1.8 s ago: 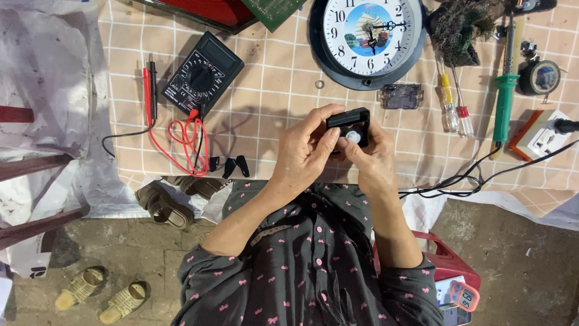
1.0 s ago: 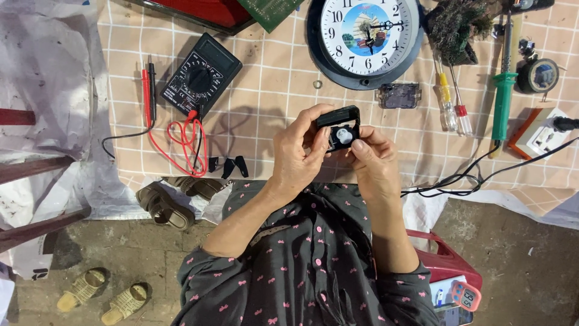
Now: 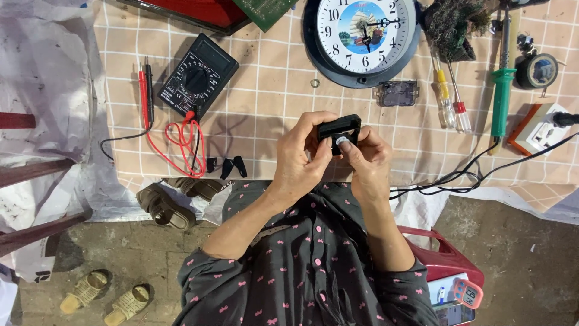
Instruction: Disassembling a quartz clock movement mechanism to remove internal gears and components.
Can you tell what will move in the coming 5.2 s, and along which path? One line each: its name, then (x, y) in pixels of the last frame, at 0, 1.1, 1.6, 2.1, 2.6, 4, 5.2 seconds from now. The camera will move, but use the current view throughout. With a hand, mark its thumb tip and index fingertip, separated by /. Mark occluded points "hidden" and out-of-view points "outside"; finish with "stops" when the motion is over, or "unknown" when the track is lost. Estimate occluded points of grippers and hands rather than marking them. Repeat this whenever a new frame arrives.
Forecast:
open black clock movement with white gear: (339, 134) (280, 110) (294, 110) (321, 110) (316, 110) (303, 100) (289, 110)
small metal washer: (315, 82) hidden hidden (379, 123) (400, 128) (391, 119) (320, 84)
left hand: (328, 138)/(336, 117) (271, 116)/(264, 92) (283, 115)/(278, 91) (312, 115)/(308, 89) (306, 117)/(305, 91) (295, 102)/(290, 82) (280, 112)/(274, 92)
right hand: (340, 142)/(349, 144) (319, 82)/(314, 80) (323, 85)/(324, 88) (383, 123)/(387, 116) (404, 129)/(408, 127) (399, 117)/(393, 116) (476, 77)/(478, 72)

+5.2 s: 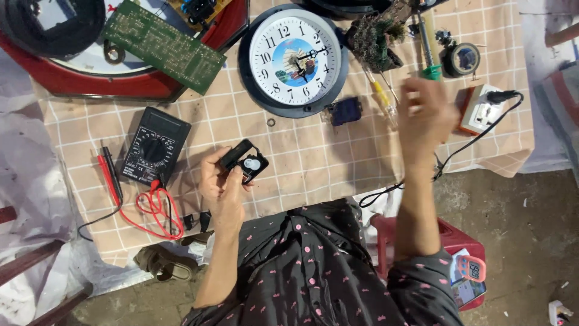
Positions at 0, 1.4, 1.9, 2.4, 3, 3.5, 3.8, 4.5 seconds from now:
open black clock movement with white gear: (246, 161) (246, 160) (248, 161) (246, 157) (268, 161) (274, 166) (278, 167) (299, 174)
dark crumpled cleaning rag: (376, 43) (467, 45) (455, 55) (405, 50) (351, 139) (356, 157) (362, 161) (329, 170)
left hand: (238, 166)/(228, 148) (240, 165)/(231, 154) (241, 167)/(232, 154) (242, 162)/(232, 149) (259, 168)/(251, 148) (266, 173)/(257, 152) (269, 173)/(264, 153) (293, 181)/(287, 158)
right hand: (404, 87)/(403, 84) (514, 9)/(500, 46) (478, 16)/(484, 26) (401, 63)/(408, 35) (354, 133)/(356, 105) (373, 142)/(370, 142) (367, 157)/(369, 145) (324, 156)/(315, 158)

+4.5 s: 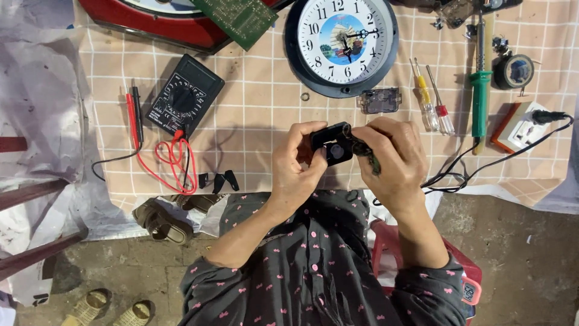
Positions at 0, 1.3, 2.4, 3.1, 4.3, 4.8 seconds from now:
open black clock movement with white gear: (332, 145) (331, 146) (321, 146) (320, 145) (314, 123) (295, 107)
dark crumpled cleaning rag: (364, 148) (354, 140) (324, 141) (320, 139) (438, 147) (462, 134)
left hand: (323, 152)/(324, 126) (324, 149)/(328, 120) (320, 150)/(326, 128) (319, 150)/(322, 124) (307, 130)/(303, 108) (285, 111)/(282, 95)
right hand: (363, 130)/(354, 130) (356, 134)/(348, 137) (332, 142)/(324, 140) (333, 146)/(326, 138) (441, 145)/(446, 138) (463, 134)/(468, 126)

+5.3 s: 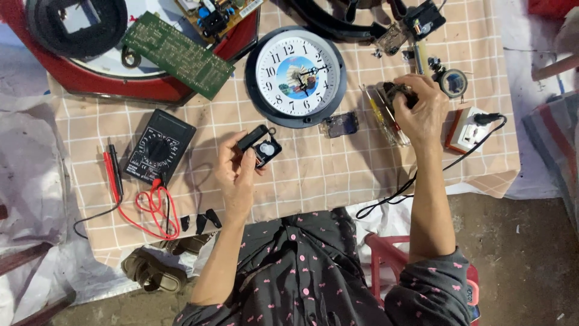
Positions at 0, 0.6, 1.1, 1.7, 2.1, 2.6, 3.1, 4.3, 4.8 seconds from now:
dark crumpled cleaning rag: (398, 95) (395, 101) (395, 101) (395, 101) (395, 101) (395, 101) (395, 101) (395, 101) (427, 85)
smoky transparent plastic cover: (391, 38) (389, 42) (407, 61) (309, 145) (272, 153) (276, 155) (374, 124) (366, 99) (362, 99)
left hand: (253, 149)/(246, 133) (253, 150)/(248, 137) (252, 151)/(247, 136) (240, 151)/(242, 137) (239, 152)/(246, 136) (240, 154)/(248, 139) (243, 154)/(249, 138) (241, 150)/(248, 134) (246, 149)/(250, 137)
right hand: (400, 93)/(395, 82) (395, 54)/(397, 56) (423, 68)/(426, 63) (324, 140)/(323, 134) (291, 147)/(291, 143) (295, 147)/(294, 142) (392, 132)/(396, 127) (365, 118)/(363, 108) (443, 84)/(447, 85)

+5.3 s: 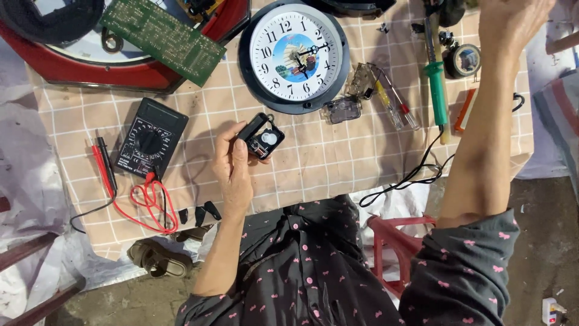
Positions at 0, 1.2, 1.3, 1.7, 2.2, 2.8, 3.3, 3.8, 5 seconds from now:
dark crumpled cleaning rag: (451, 11) (468, 5) stops
small dark metal component: (447, 39) hidden hidden hidden (424, 66) (403, 87) (371, 120) (400, 84) (399, 84)
green-handled soldering iron: (434, 72) (434, 72) (434, 72) (434, 72) (434, 72) (434, 72) (434, 72) (434, 72) (443, 81)
right hand: outside (419, 45)/(411, 44) (455, 32)/(443, 31) (449, 46)/(447, 33) (432, 67)/(434, 55) (411, 86)/(411, 78) (380, 118)/(381, 110) (414, 80)/(412, 73) (441, 47)/(448, 47)

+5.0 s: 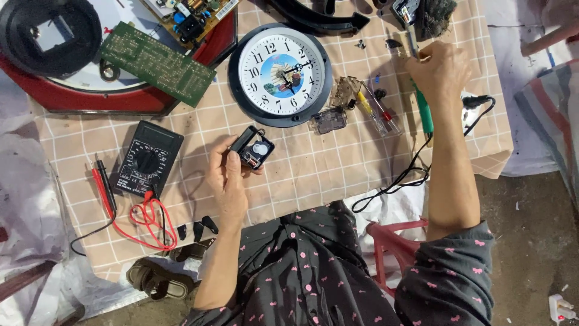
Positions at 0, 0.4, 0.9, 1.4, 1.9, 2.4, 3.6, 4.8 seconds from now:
open black clock movement with white gear: (253, 149) (254, 149) (255, 152) (252, 151) (253, 151) (249, 151) (273, 177) (276, 176)
green-handled soldering iron: (419, 91) (427, 90) (404, 95) stops
yellowish glue stick: (407, 54) (407, 54) (409, 50) (408, 63) (408, 77) (407, 91) stops
tiny black pin: hidden hidden hidden hidden hidden (361, 93) (318, 171) (284, 183)
left hand: (234, 153)/(237, 140) (235, 153)/(238, 140) (236, 157)/(239, 144) (234, 157)/(236, 143) (236, 157)/(238, 144) (229, 157)/(233, 140) (257, 185)/(258, 168) (263, 182)/(264, 166)
right hand: (417, 59)/(423, 59) (430, 59)/(429, 57) (414, 56)/(415, 52) (389, 16)/(388, 9) (398, 46)/(393, 50) (369, 93)/(369, 96) (317, 168)/(321, 167) (292, 178)/(288, 184)

